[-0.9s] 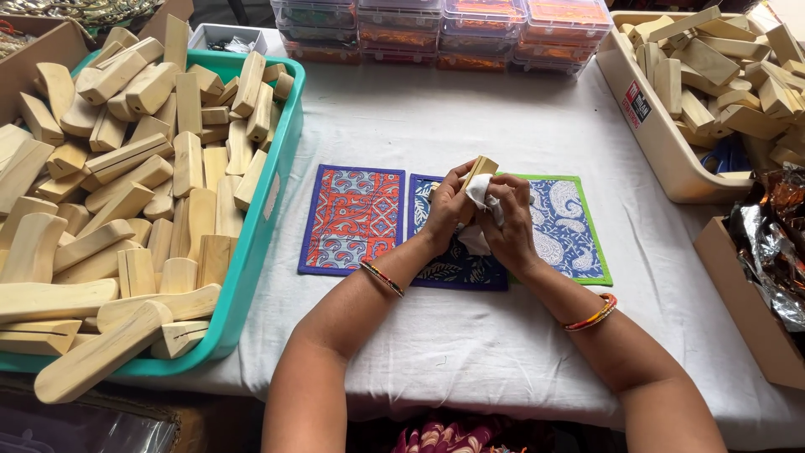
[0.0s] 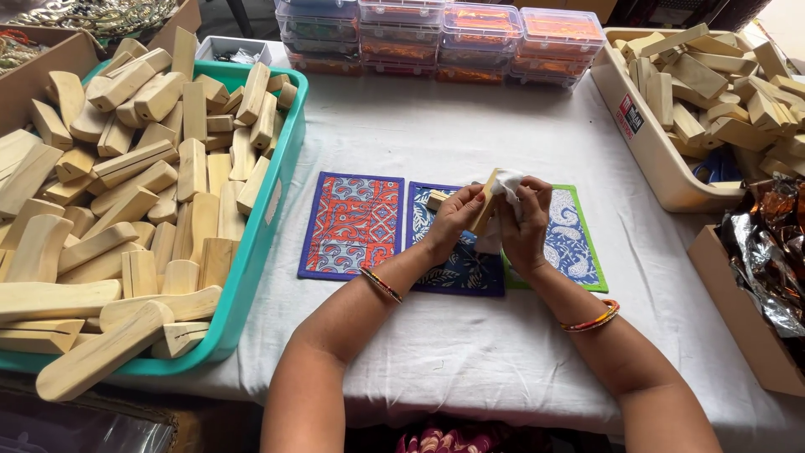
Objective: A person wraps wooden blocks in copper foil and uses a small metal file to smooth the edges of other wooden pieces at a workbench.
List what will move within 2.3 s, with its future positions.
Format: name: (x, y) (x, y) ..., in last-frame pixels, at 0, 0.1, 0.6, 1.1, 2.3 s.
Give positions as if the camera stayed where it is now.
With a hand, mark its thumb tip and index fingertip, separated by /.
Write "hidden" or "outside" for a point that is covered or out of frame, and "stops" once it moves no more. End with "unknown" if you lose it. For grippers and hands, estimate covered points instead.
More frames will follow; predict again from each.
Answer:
light wooden block: (485, 204) (475, 193) (471, 193) (463, 187) (470, 129)
small white cloth: (507, 189) (483, 197) (476, 194) (474, 216) (457, 153)
left hand: (481, 196)/(494, 189) (467, 188)/(481, 175) (462, 186)/(476, 166) (451, 179)/(460, 161) (457, 125)/(469, 107)
right hand: (499, 198)/(506, 187) (478, 217)/(483, 204) (473, 216)/(475, 204) (467, 227)/(469, 197) (460, 170)/(461, 158)

